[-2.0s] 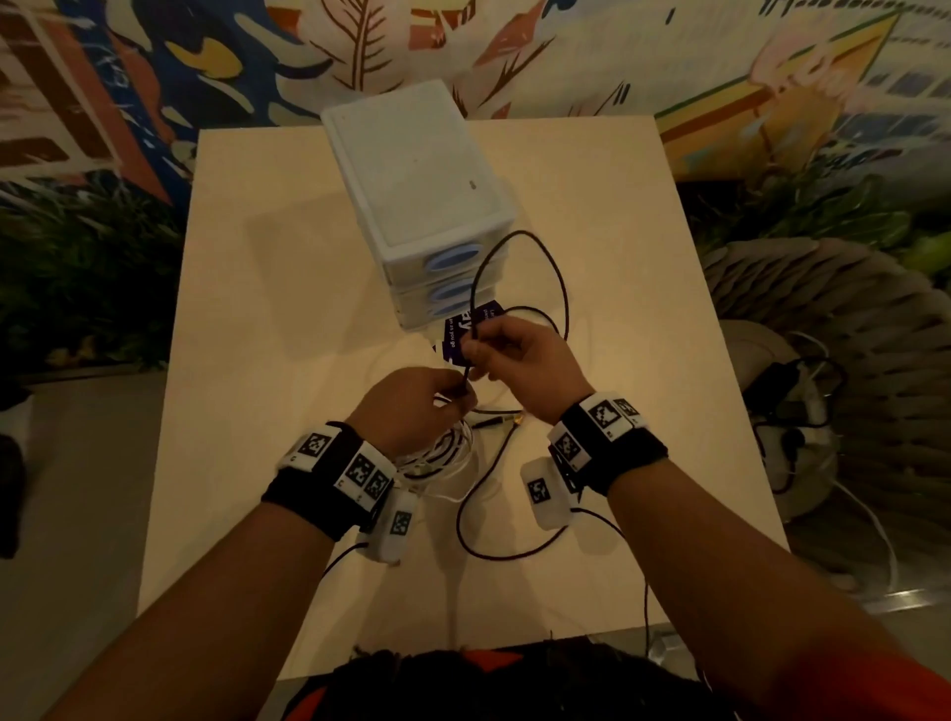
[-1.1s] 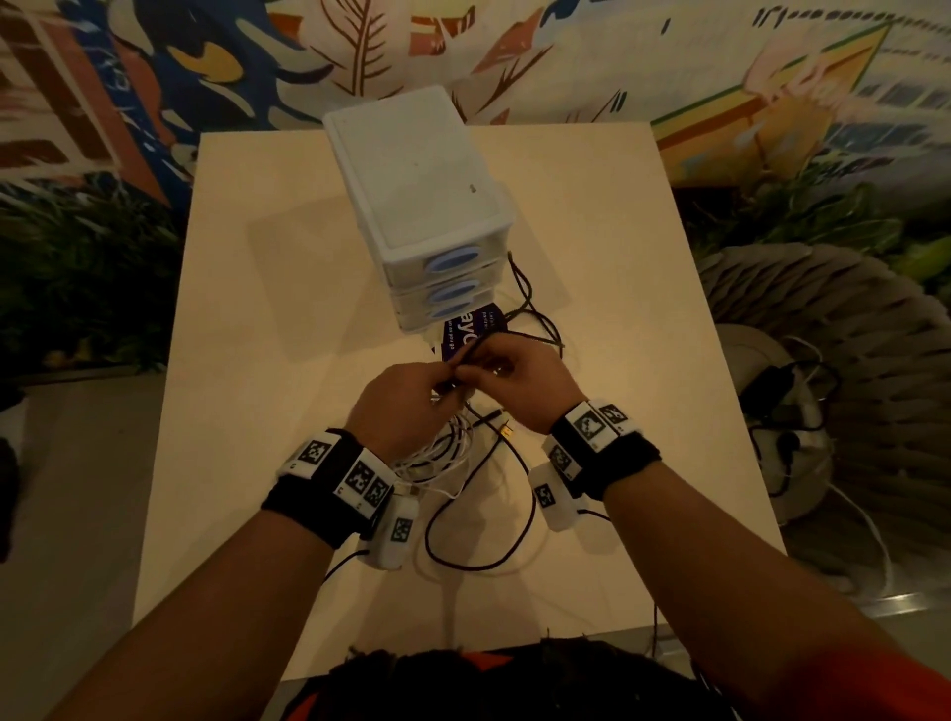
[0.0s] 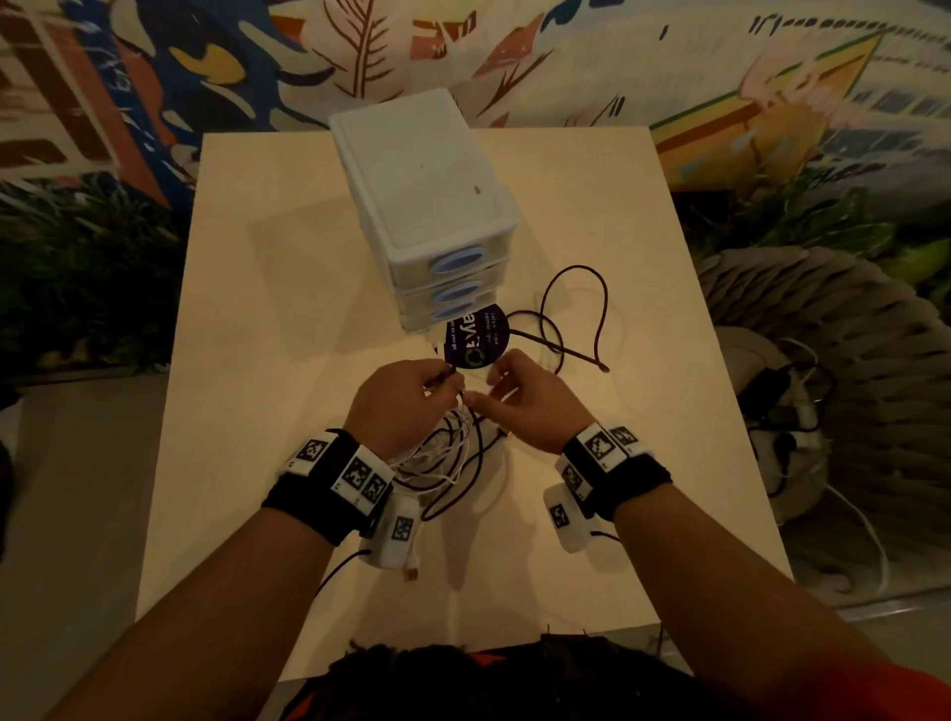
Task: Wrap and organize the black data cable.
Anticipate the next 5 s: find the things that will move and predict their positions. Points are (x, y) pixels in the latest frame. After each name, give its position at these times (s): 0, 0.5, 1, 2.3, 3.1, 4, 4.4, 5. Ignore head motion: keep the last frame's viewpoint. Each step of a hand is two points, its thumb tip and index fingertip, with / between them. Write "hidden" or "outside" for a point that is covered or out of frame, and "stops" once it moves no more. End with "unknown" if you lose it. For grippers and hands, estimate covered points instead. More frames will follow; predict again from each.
black data cable with yellow plugs: (535, 339) (515, 364) (526, 345) (558, 323) (585, 289) (582, 303) (569, 311) (563, 333)
tangled bunch of white cables: (435, 453) (427, 440) (429, 435) (444, 462) (452, 449) (458, 453) (457, 450) (436, 435)
thin plain black cable: (434, 464) (436, 450) (450, 442) (463, 451) (476, 437) (483, 427) (479, 435) (468, 442)
left hand: (459, 373)/(459, 390) (435, 352)/(439, 371) (437, 345)/(453, 351) (482, 383)/(476, 394) (470, 386)/(473, 369) (481, 383)/(476, 394) (485, 394)/(474, 385) (472, 356)/(481, 333)
right hand: (464, 389)/(488, 382) (537, 397)/(537, 425) (509, 403)/(493, 415) (474, 346)/(474, 359) (526, 322)/(514, 334) (512, 327)/(510, 328) (568, 297)/(566, 306) (583, 347)/(612, 324)

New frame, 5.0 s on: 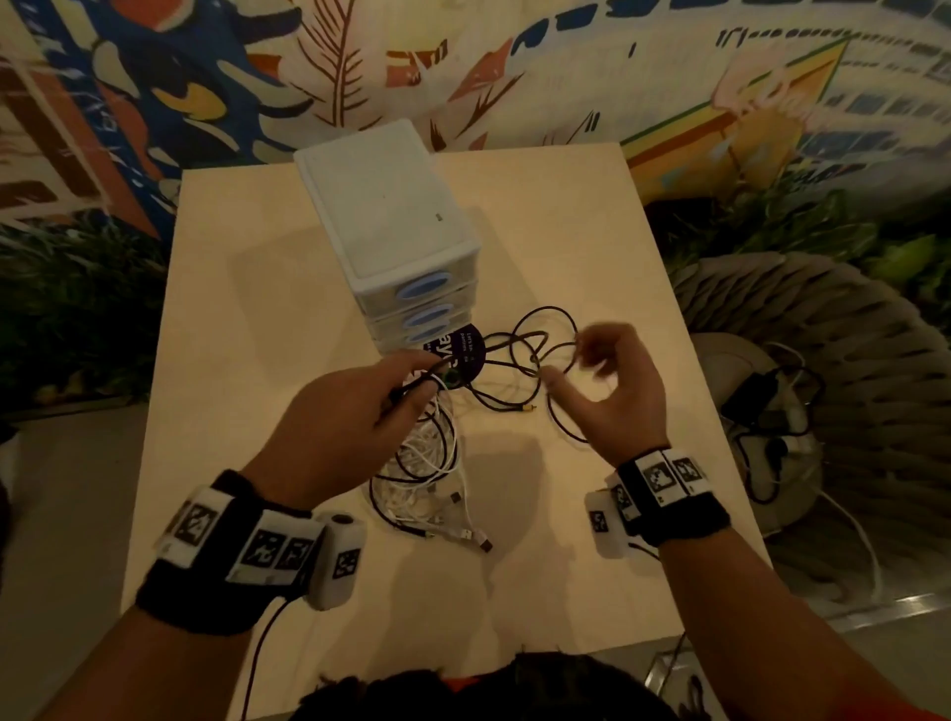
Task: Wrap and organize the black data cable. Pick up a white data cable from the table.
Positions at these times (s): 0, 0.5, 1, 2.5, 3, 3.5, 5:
black data cable with yellow plugs: (520, 357) (486, 328) (477, 308) (474, 481) (557, 471) (517, 524) (389, 527)
left hand: (430, 384)/(441, 360) (231, 277)/(274, 279) (279, 322)/(312, 329) (416, 464)/(408, 522) (349, 397)/(359, 385) (345, 501)/(406, 397) outside
right hand: (543, 369)/(572, 344) (568, 393)/(574, 380) (526, 363)/(542, 385) (507, 546)/(536, 522) (647, 551)/(641, 570) (613, 710)/(615, 679) (682, 645)/(710, 689)

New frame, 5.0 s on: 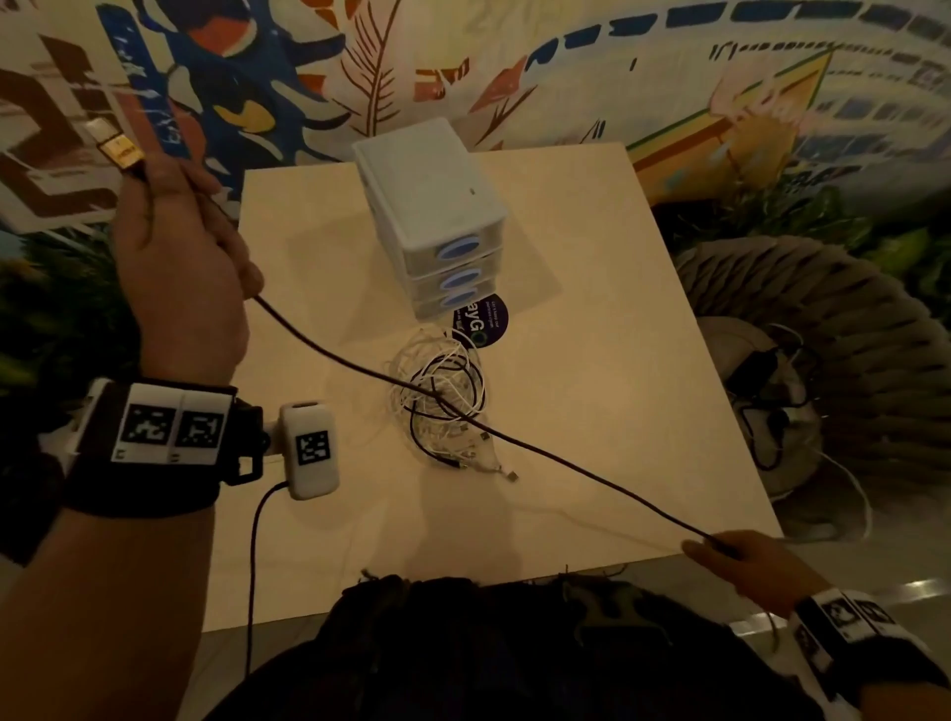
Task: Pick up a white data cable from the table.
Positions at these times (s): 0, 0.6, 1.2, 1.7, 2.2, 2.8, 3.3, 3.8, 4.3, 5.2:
black data cable with yellow plugs: (446, 406) (395, 466) (367, 501) (375, 496) (386, 481) (383, 480) (371, 494) (399, 412) (394, 407) (400, 386)
tangled bunch of white cables: (443, 389) (443, 389) (443, 389) (443, 389) (440, 373) (440, 383) (443, 382) (449, 385) (453, 386) (458, 376)
thin plain black cable: (443, 398) (443, 398) (443, 398) (445, 405) (442, 394) (447, 400) (448, 406) (453, 405) (451, 402) (473, 386)
left hand: (172, 166)/(210, 198) (250, 249)/(283, 288) (350, 363)/(353, 394) (411, 384)/(405, 407) (419, 391)/(403, 403) (394, 384)/(381, 389) (424, 395)/(396, 417) (427, 433)/(403, 431) (427, 425)/(405, 426) (443, 384)/(415, 398)
right hand: (686, 545)/(710, 578) (577, 514)/(577, 511) (448, 463)/(452, 446) (468, 471)/(472, 465) (452, 401)/(462, 404) (465, 461)/(469, 445) (467, 460)/(470, 455) (464, 412)/(473, 422) (479, 383)/(475, 385) (468, 348)/(472, 348)

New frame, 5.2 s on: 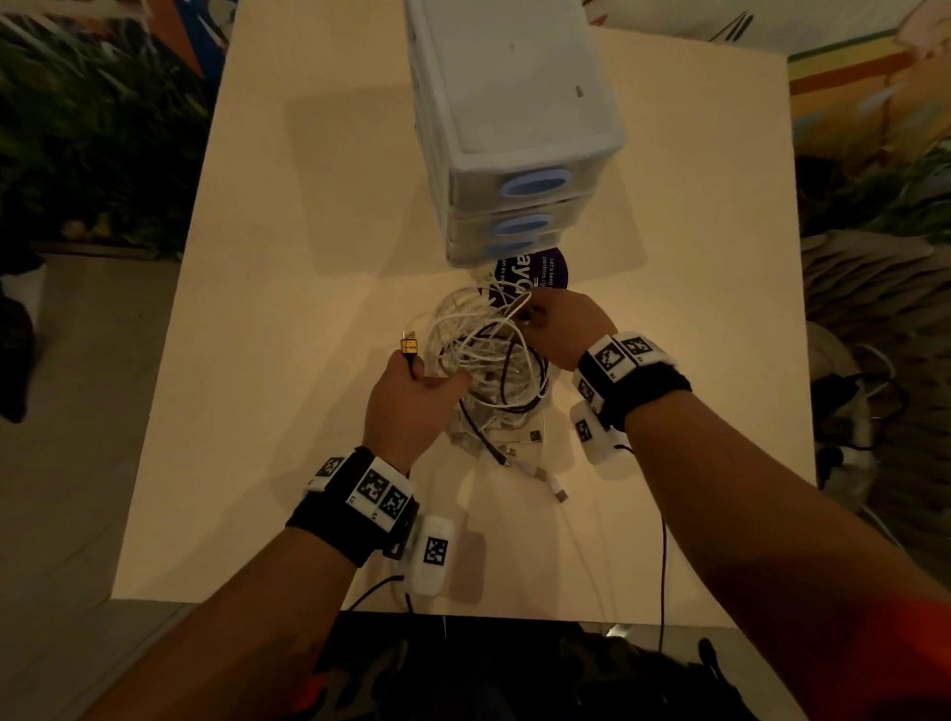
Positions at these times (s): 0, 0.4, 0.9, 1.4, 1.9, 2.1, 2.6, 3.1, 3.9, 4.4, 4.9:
black data cable with yellow plugs: (409, 357) (400, 355) (397, 452) (472, 303) (459, 306) (467, 311) (462, 318) (447, 311) (388, 453) (431, 358) (401, 349)
tangled bunch of white cables: (487, 361) (487, 364) (506, 360) (521, 368) (514, 375) (520, 379) (513, 385) (515, 346) (512, 352) (512, 352) (500, 340)
thin plain black cable: (502, 375) (493, 379) (505, 370) (522, 372) (530, 368) (535, 372) (531, 376) (534, 370) (540, 405) (534, 414) (516, 383)
left hand: (465, 365)/(424, 377) (455, 375)/(418, 376) (432, 315)/(402, 346) (498, 334)/(472, 325) (480, 344)/(453, 329) (486, 355)/(460, 333) (485, 367)/(454, 338) (473, 369)/(440, 334) (443, 330)/(416, 342) (443, 357)/(457, 371) (412, 350)/(408, 380)
right hand: (508, 322)/(511, 319) (522, 322)/(524, 317) (548, 301)/(547, 308) (553, 287)/(551, 302) (575, 298)/(560, 291) (547, 293)/(524, 294) (528, 327)/(522, 324) (570, 260)/(565, 257) (707, 363)/(711, 362) (577, 468)/(590, 452) (523, 399)/(531, 402)

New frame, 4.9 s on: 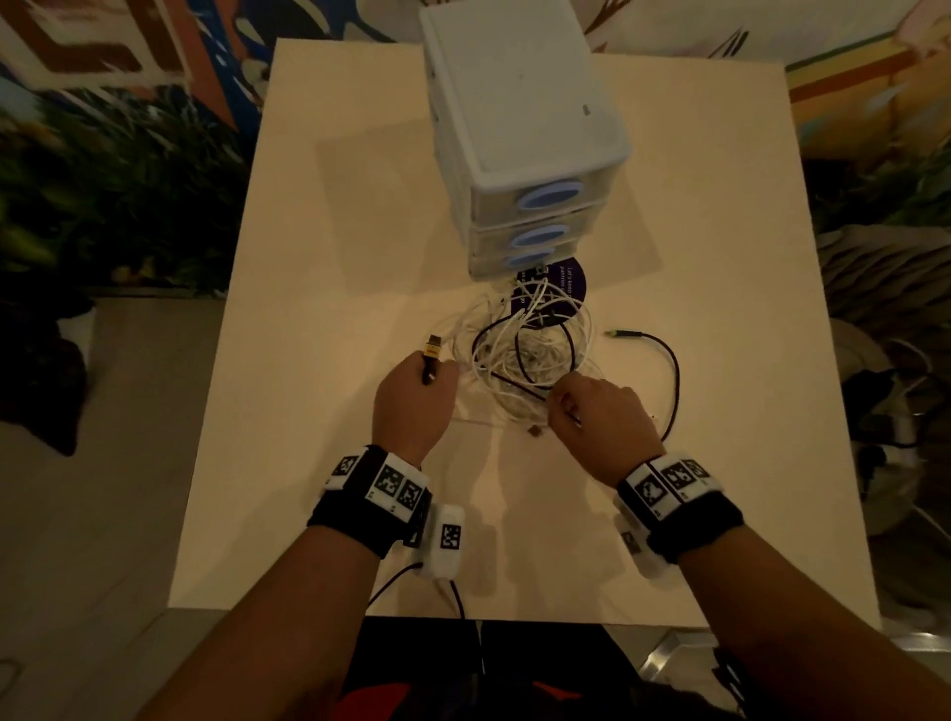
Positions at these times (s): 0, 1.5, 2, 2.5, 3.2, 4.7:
black data cable with yellow plugs: (431, 358) (448, 475) (442, 472) (431, 465) (471, 332) (436, 483)
tangled bunch of white cables: (525, 345) (531, 380) (529, 366) (536, 356) (545, 356) (545, 376)
thin plain black cable: (542, 387) (533, 403) (517, 374) (513, 372) (531, 353) (551, 296)
left hand: (441, 359)/(439, 388) (482, 348)/(489, 361) (485, 353)/(484, 350) (465, 348)/(463, 353) (495, 325)/(494, 333) (504, 365)/(499, 352)
right hand: (550, 402)/(558, 404) (504, 317)/(472, 306) (525, 300)/(515, 287) (545, 281)/(523, 278) (557, 278)/(543, 266) (539, 314)/(558, 305)

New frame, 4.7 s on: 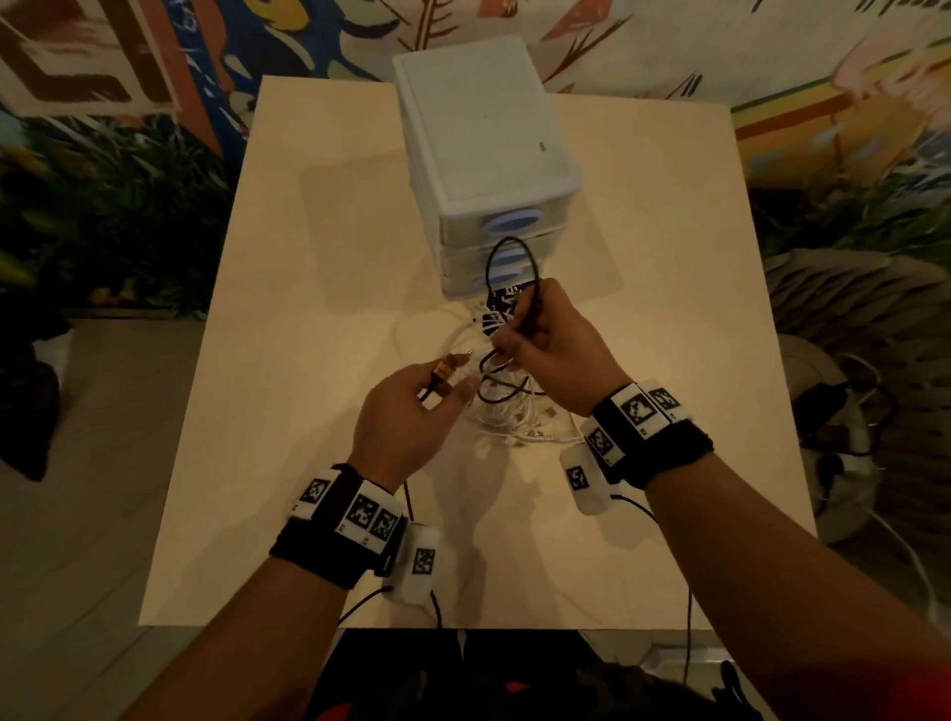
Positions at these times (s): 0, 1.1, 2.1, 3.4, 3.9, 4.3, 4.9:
black data cable with yellow plugs: (407, 491) (419, 476) (422, 466) (411, 478) (389, 469) (383, 471) (352, 472)
tangled bunch of white cables: (508, 387) (505, 364) (502, 380) (506, 362) (496, 365) (506, 383) (506, 383)
thin plain black cable: (513, 312) (461, 341) (437, 350) (407, 336) (426, 336) (428, 331) (438, 341)
left hand: (472, 377)/(468, 366) (469, 361)/(468, 352) (449, 350)/(454, 355) (441, 373)/(450, 366) (400, 340)/(407, 340) (402, 343)/(422, 355) (400, 356)/(407, 388)
right hand: (503, 329)/(519, 321) (493, 391)/(497, 385) (526, 387)/(511, 377) (454, 390)/(458, 404) (465, 414)/(458, 408) (543, 331)/(560, 362) (553, 358)/(549, 369)

